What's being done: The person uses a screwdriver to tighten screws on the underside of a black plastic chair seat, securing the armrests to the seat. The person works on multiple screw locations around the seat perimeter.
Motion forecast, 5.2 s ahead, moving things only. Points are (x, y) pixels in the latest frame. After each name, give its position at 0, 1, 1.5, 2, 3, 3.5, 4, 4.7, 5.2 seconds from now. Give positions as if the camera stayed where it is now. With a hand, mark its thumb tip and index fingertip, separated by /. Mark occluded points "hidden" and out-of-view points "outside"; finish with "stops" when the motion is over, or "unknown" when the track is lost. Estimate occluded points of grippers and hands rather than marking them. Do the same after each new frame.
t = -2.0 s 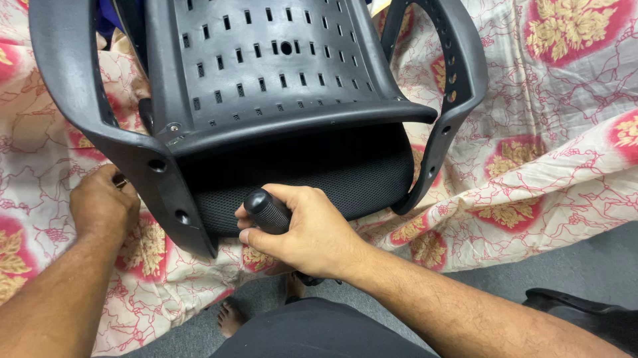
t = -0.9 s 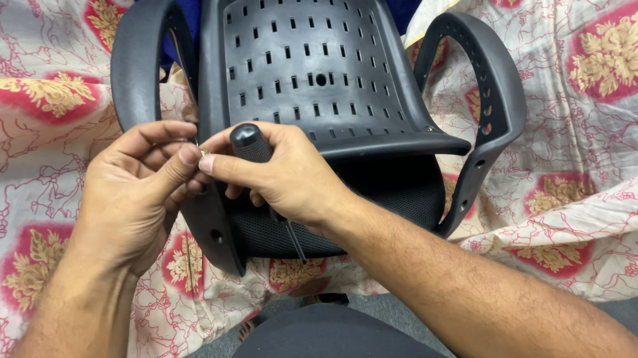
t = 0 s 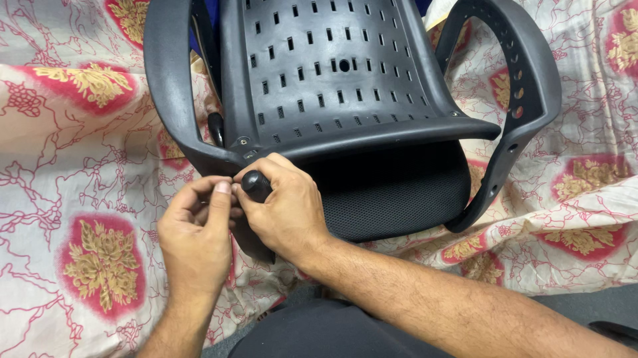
black-handled screwdriver: (254, 186) (250, 204) (205, 267) (207, 293) (218, 283) (218, 279) (221, 280) (228, 267) (233, 266)
black slotted plastic chair backrest: (344, 66) (344, 66) (344, 66) (344, 66) (344, 66) (344, 66) (344, 66) (355, 56) (356, 60)
small metal screw: hidden hidden (233, 187) (220, 183) hidden hidden hidden hidden hidden
left hand: (224, 189)/(226, 183) (218, 185)/(213, 187) (222, 235)/(247, 243) (220, 228)/(250, 236) (226, 221)/(254, 232) (225, 217)/(254, 223) (221, 214)/(249, 207) (222, 206)/(252, 198) (216, 207)/(230, 204)
right hand: (234, 188)/(242, 183) (237, 230)/(217, 192) outside (224, 310)/(222, 293) (246, 247)/(236, 236) (244, 245)/(236, 237) (259, 141)/(258, 126) (254, 243)/(245, 203) (249, 274)/(264, 249)

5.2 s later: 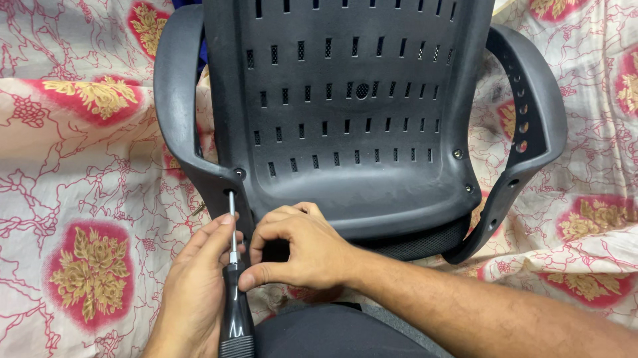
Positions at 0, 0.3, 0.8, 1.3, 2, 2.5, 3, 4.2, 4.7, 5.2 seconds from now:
black-handled screwdriver: (234, 280) (235, 281) (230, 280) (218, 282) (209, 285) (213, 286) (225, 283) (232, 275) (229, 272) (225, 278)
black slotted plastic chair backrest: (362, 91) (363, 93) (363, 90) (355, 94) (349, 93) (344, 93) (344, 93) (359, 79) (351, 75) (365, 90)
left hand: (223, 221)/(238, 219) (222, 228)/(244, 233) (180, 213)/(197, 211) (150, 182)/(173, 175) (202, 217)/(216, 233) (214, 262)/(238, 292) (182, 215)/(206, 225) (224, 20)/(194, 24) (211, 8)/(207, 17) unknown
right hand: (247, 291)/(266, 266) (243, 289)/(263, 276) (229, 284)/(245, 280) (218, 291)/(228, 279) (212, 248)/(227, 274) (220, 250)/(233, 245) (213, 319)/(215, 321) (225, 291)/(219, 308) (220, 291)/(214, 307) (220, 297)/(217, 312)

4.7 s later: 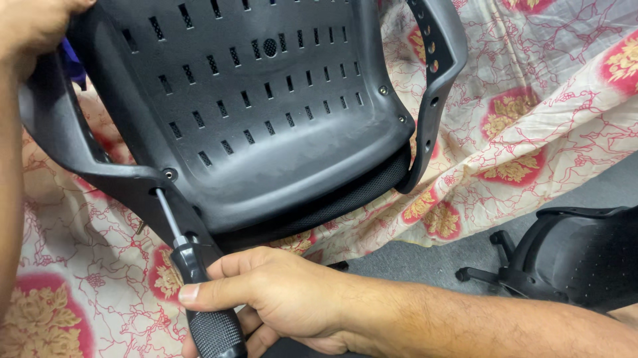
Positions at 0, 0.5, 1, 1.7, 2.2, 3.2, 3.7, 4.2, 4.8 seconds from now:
black-handled screwdriver: (192, 271) (189, 277) (193, 287) (191, 284) (193, 289) (193, 292) (195, 290) (194, 291) (215, 270)
black slotted plastic chair backrest: (270, 48) (285, 55) (323, 74) (327, 54) (327, 61) (298, 69) (297, 74) (306, 73) (297, 79)
right hand: (188, 291)/(187, 310) (189, 297)/(191, 314) (189, 310)/(190, 323) (185, 314)/(185, 322) (188, 320)/(189, 326) (187, 333)/(190, 326) (188, 333)/(191, 326) (190, 329)/(190, 330) (209, 278)/(214, 283)

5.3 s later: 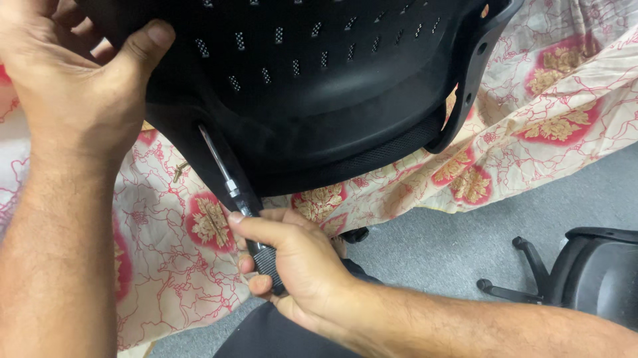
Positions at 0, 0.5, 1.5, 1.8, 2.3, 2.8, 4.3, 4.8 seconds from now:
black-handled screwdriver: (243, 209) (238, 210) (235, 212) (231, 213) (229, 213) (228, 213) (235, 207) (252, 205)
black slotted plastic chair backrest: (344, 10) (341, 6) (340, 2) (341, 4) outside outside outside outside
left hand: (164, 40)/outside (162, 48)/outside (156, 40)/outside (155, 43)/outside (161, 42)/outside (165, 41)/outside (181, 66)/(144, 60) (185, 75)/(63, 50)
right hand: (237, 215)/(240, 221) (239, 215)/(237, 230) (244, 196)/(214, 224) (233, 216)/(218, 232) (230, 220)/(223, 237) (230, 223)/(222, 237) (235, 215)/(233, 222) (261, 227)/(254, 205)

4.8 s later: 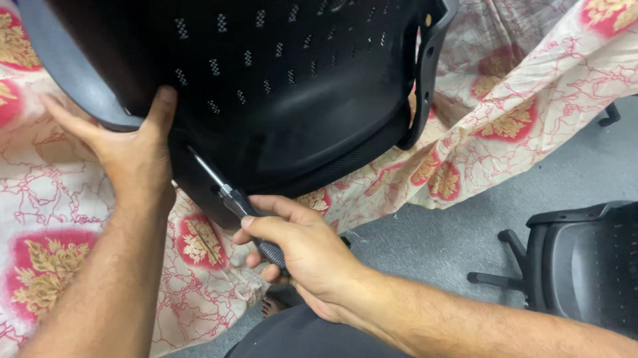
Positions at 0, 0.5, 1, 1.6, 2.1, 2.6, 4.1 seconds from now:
black-handled screwdriver: (240, 207) (216, 226) (231, 220) (233, 219) (228, 217) (226, 218) (216, 222)
black slotted plastic chair backrest: (329, 10) outside (311, 2) (308, 9) (303, 9) (308, 4) (311, 7)
left hand: (168, 98)/(54, 88) (137, 103)/(130, 83) (153, 103)/(132, 84) (151, 108)/(129, 88) (153, 107)/(129, 85) (153, 107)/(128, 85) (147, 107)/(126, 88)
right hand: (251, 223)/(242, 208) (202, 249)/(212, 212) (225, 239)/(224, 217) (238, 233)/(233, 227) (237, 233)/(229, 220) (230, 234)/(222, 227) (226, 215)/(203, 233)

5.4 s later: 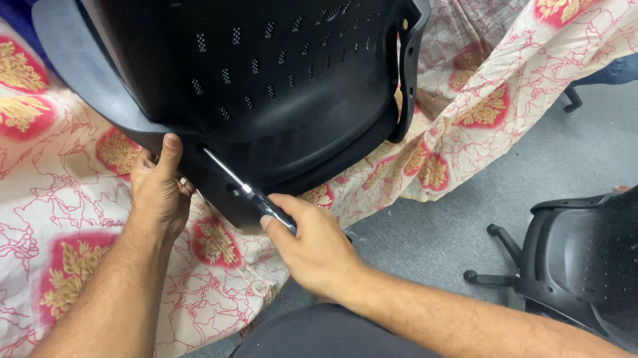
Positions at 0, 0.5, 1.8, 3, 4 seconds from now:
black-handled screwdriver: (263, 204) (250, 206) (257, 205) (335, 198) (421, 133)
small metal screw: hidden hidden hidden (155, 182) (396, 70)
left hand: (171, 135)/(174, 135) (169, 133)/(175, 135) (175, 139)/(177, 136) (167, 170)/(165, 169) (392, 70)/(393, 67)
right hand: (262, 215)/(253, 203) (256, 213)/(246, 210) (255, 208)/(247, 207) (346, 203)/(334, 207) (429, 137)/(413, 142)

